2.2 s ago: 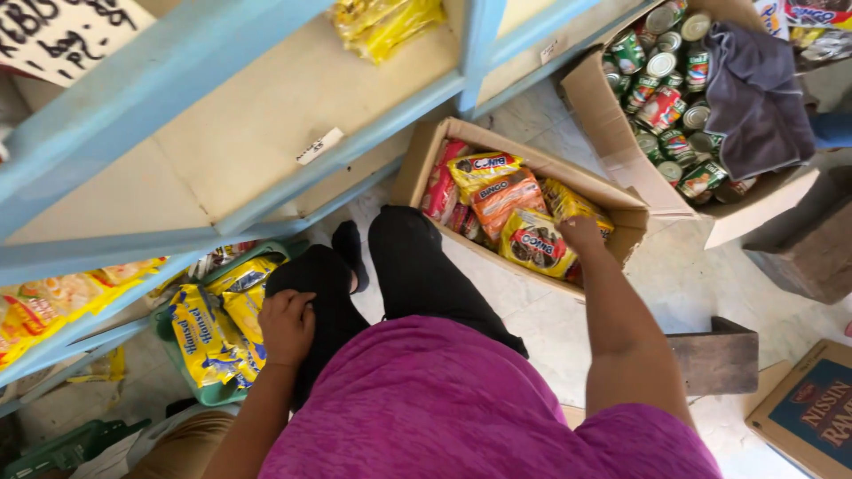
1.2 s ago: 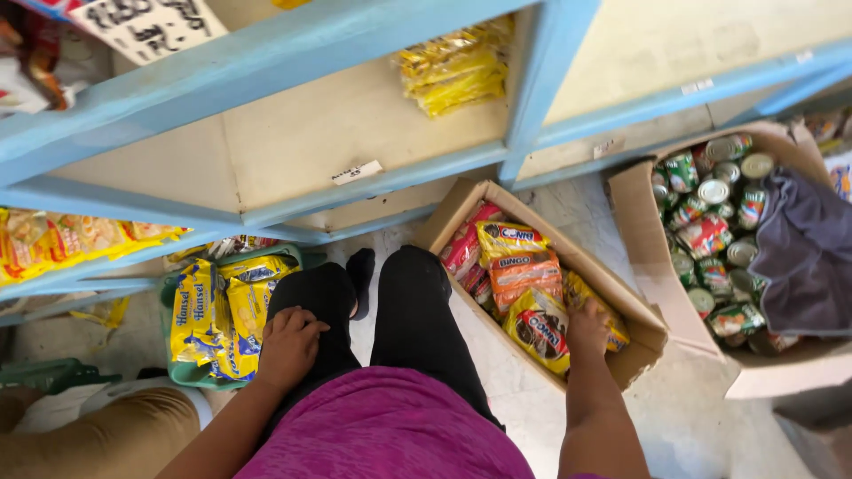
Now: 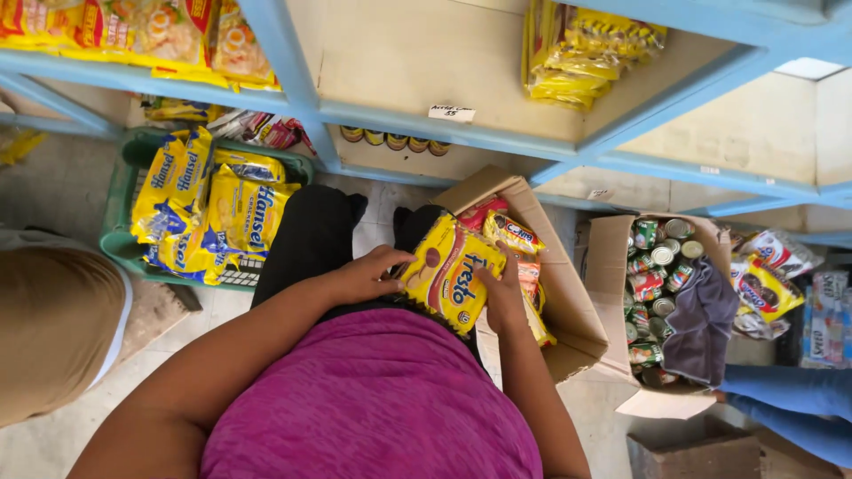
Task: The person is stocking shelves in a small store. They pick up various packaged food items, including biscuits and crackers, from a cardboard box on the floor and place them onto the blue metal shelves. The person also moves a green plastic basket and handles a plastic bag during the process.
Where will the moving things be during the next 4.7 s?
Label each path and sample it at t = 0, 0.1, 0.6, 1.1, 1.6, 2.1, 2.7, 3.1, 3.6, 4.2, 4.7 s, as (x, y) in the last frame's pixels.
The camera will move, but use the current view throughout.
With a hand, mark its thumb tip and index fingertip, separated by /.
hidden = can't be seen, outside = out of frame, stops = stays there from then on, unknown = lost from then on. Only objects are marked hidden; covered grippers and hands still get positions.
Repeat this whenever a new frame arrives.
yellow Presto biscuit pack: (453, 270) (451, 274) (452, 269) (448, 257) (550, 112) (561, 72) hidden hidden hidden hidden hidden
yellow Bingo cookie pack: (535, 323) (535, 323) (535, 323) (535, 323) (535, 323) (535, 323) (535, 323) (535, 323) (513, 305) (527, 309) (501, 261)
left hand: (399, 289)/(411, 258) (400, 291)/(412, 258) (403, 294)/(417, 256) (400, 293)/(419, 249) (475, 168)/(494, 116) (526, 50)/(528, 37) (522, 71)/(524, 55) (399, 232)/(410, 222) (388, 252)/(400, 245) (395, 260)/(408, 253) (438, 278)/(457, 224)
right hand: (476, 266)/(491, 243) (481, 263)/(491, 243) (457, 319)/(482, 281) (451, 314)/(464, 273) (568, 189)/(577, 143) (630, 58)/(640, 29) (590, 62)/(595, 51) (540, 202)/(537, 186) (511, 298)/(526, 276) (530, 314)/(543, 308) (519, 289)/(539, 257)

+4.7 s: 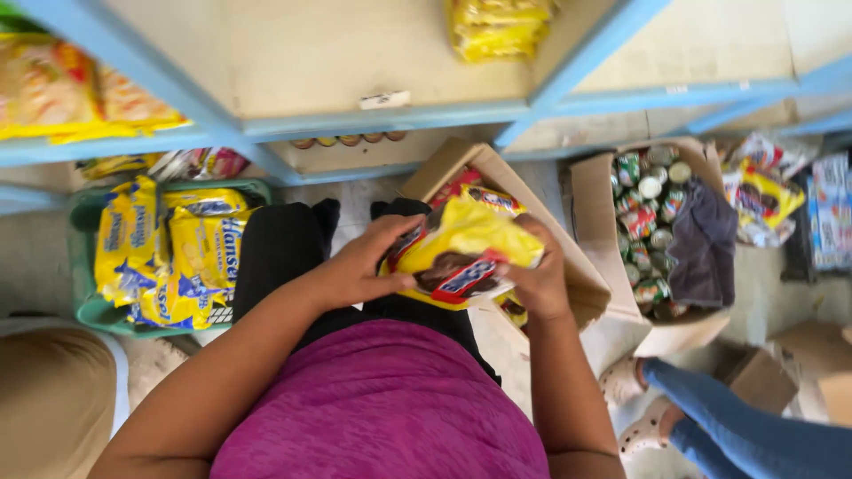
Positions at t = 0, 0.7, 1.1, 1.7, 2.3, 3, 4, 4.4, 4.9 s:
yellow Bingo cookie pack: (466, 253) (389, 279) (407, 274) (411, 260) (425, 236) (388, 24) (408, 11) stops
left hand: (410, 279)/(417, 219) (392, 301)/(387, 235) (397, 294)/(393, 236) (388, 276)/(399, 226) (386, 260)/(373, 193) (338, 22)/outside (323, 32)/(317, 13) (288, 132)/(286, 103) (330, 215)/(336, 199)
right hand: (497, 270)/(512, 233) (450, 274)/(449, 265) (468, 266)/(462, 257) (469, 259)/(462, 247) (445, 268)/(447, 244) (428, 40)/(443, 0) (530, 260)/(535, 251) (500, 236)/(499, 218) (514, 214)/(514, 201)

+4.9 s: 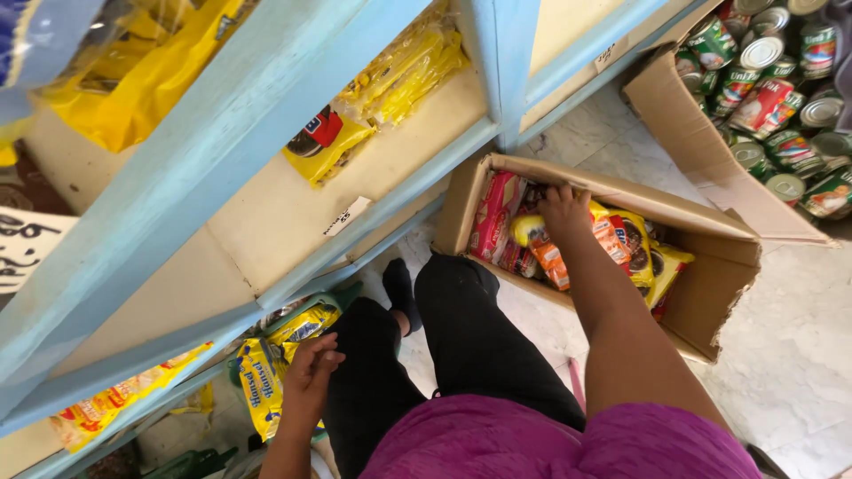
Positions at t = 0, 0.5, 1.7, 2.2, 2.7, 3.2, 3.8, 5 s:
yellow Bingo cookie pack: (535, 226) (557, 237) (477, 327) (480, 316) (440, 317) (462, 304) (449, 310) (353, 129)
left hand: (332, 353)/(333, 335) (359, 363)/(363, 343) (436, 377)/(429, 328) (429, 376)/(424, 330) (400, 365)/(411, 329) (417, 346)/(412, 314) (424, 399)/(398, 338) (286, 275)/(232, 233)
right hand: (551, 220)/(545, 206) (572, 268)/(571, 236) (466, 330)/(463, 294) (457, 354)/(459, 321) (421, 376)/(417, 336) (462, 367)/(459, 325) (463, 392)/(443, 343) (374, 240)/(315, 218)

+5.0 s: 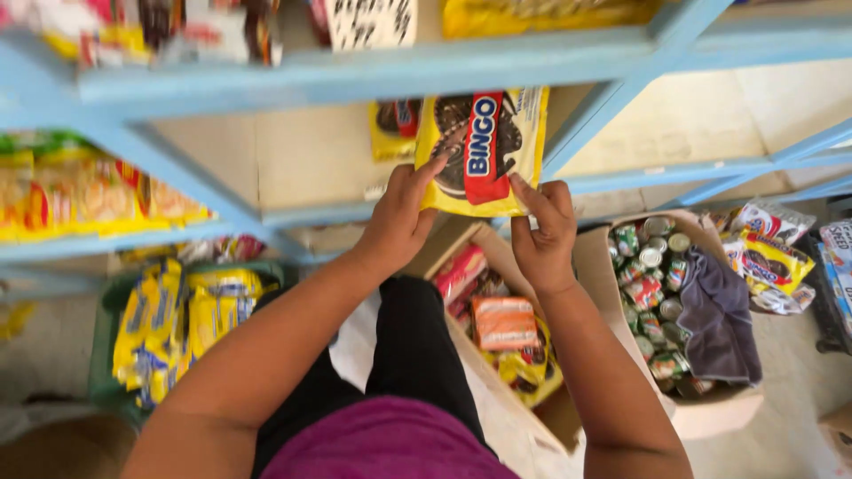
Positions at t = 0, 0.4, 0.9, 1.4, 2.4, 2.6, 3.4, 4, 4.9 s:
yellow Bingo cookie pack: (482, 146) (479, 135) (475, 144) (449, 152) (411, 156) (420, 121) stops
yellow Bingo cookie pack: hidden hidden hidden hidden hidden hidden (550, 336) (548, 327) (566, 326)
orange Bingo cookie pack: (505, 323) (505, 323) (505, 323) (505, 323) (505, 323) (505, 323) (517, 314) (520, 306) (520, 306)
left hand: (426, 211)/(440, 158) (452, 147)/(456, 103) (464, 109)/(463, 86) (474, 81)/(471, 57) (436, 173)/(434, 137) (376, 273)/(387, 243) (398, 365)/(407, 349) (404, 357)/(413, 345) (411, 329)/(421, 312)
right hand: (522, 214)/(513, 178) (537, 152)/(539, 115) (520, 119)/(543, 102) (502, 122)/(523, 92) (503, 185)/(522, 149) (513, 285)/(522, 265) (473, 315)/(475, 308) (551, 348)/(551, 363) (606, 355)/(596, 326)

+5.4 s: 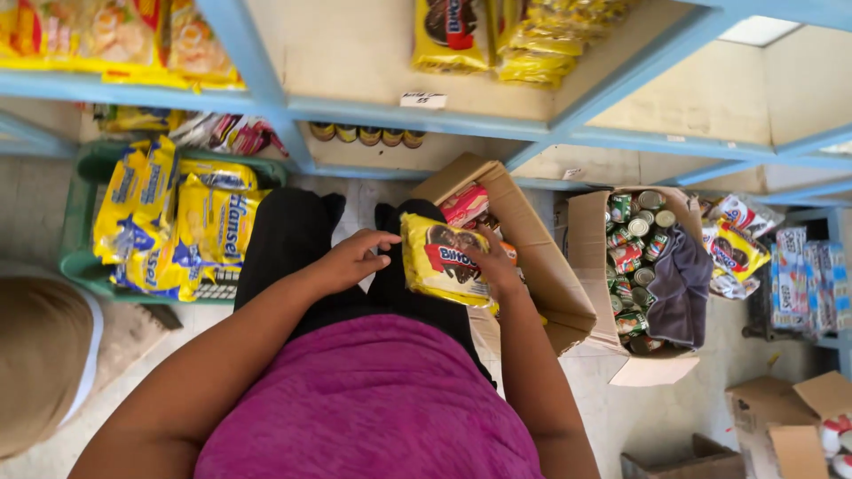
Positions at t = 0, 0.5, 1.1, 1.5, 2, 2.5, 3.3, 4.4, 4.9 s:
yellow Bingo cookie pack: (449, 261) (433, 257) (437, 248) (427, 243) (440, 243) (442, 247) (446, 287) (451, 266) (458, 266)
left hand: (385, 264)/(395, 239) (385, 267)/(394, 241) (387, 285)/(399, 235) (383, 281)/(385, 230) (397, 281)/(402, 241) (399, 283)/(402, 241) (403, 317)/(412, 281) (390, 300)/(398, 271) (398, 290)/(396, 261)
right hand: (465, 249)/(477, 228) (459, 241)/(464, 211) (419, 309)/(462, 259) (417, 297)/(445, 253) (430, 296)/(457, 256) (428, 309)/(457, 269) (452, 334)/(467, 298) (448, 320)/(462, 284) (452, 320)/(466, 286)

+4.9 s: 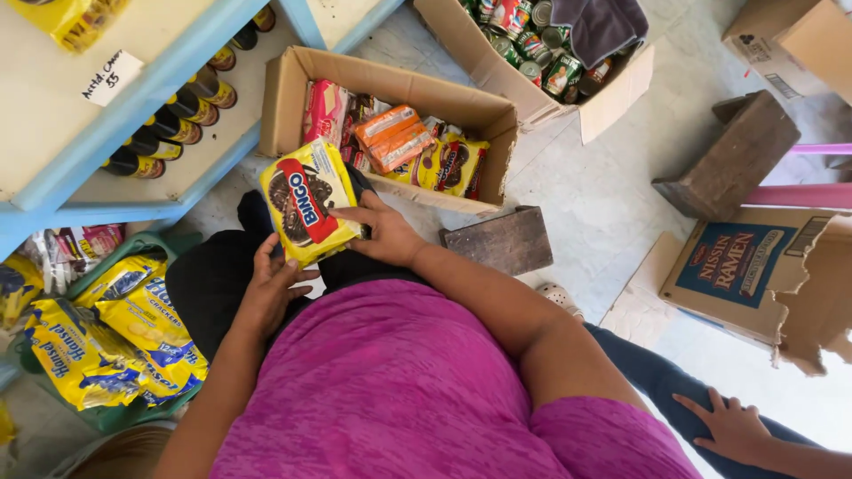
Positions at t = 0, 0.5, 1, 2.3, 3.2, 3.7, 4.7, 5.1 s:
yellow Bingo cookie pack: (310, 202) (347, 204) (373, 182) (370, 198) (365, 174) (362, 145) (294, 221) (278, 237)
open cardboard box of biscuits: (393, 133) (393, 133) (393, 133) (393, 133) (437, 109) (438, 125) (436, 277) (436, 277)
small dark wooden stool: (499, 243) (509, 212) (547, 141) (502, 210) (457, 212) hidden hidden hidden
left hand: (294, 261)/(279, 236) (339, 248)/(346, 235) (359, 199)/(359, 197) (358, 212)/(349, 204) (354, 187)/(358, 177) (350, 165)/(352, 153) (286, 271)/(254, 216) (283, 308)/(229, 249)
right hand: (352, 249)/(332, 212) (443, 217)/(437, 192) (454, 310)/(452, 309) (456, 232)/(455, 223) (499, 179)/(486, 166) (501, 185)/(492, 171) (350, 273)/(340, 215) (329, 259)/(322, 245)

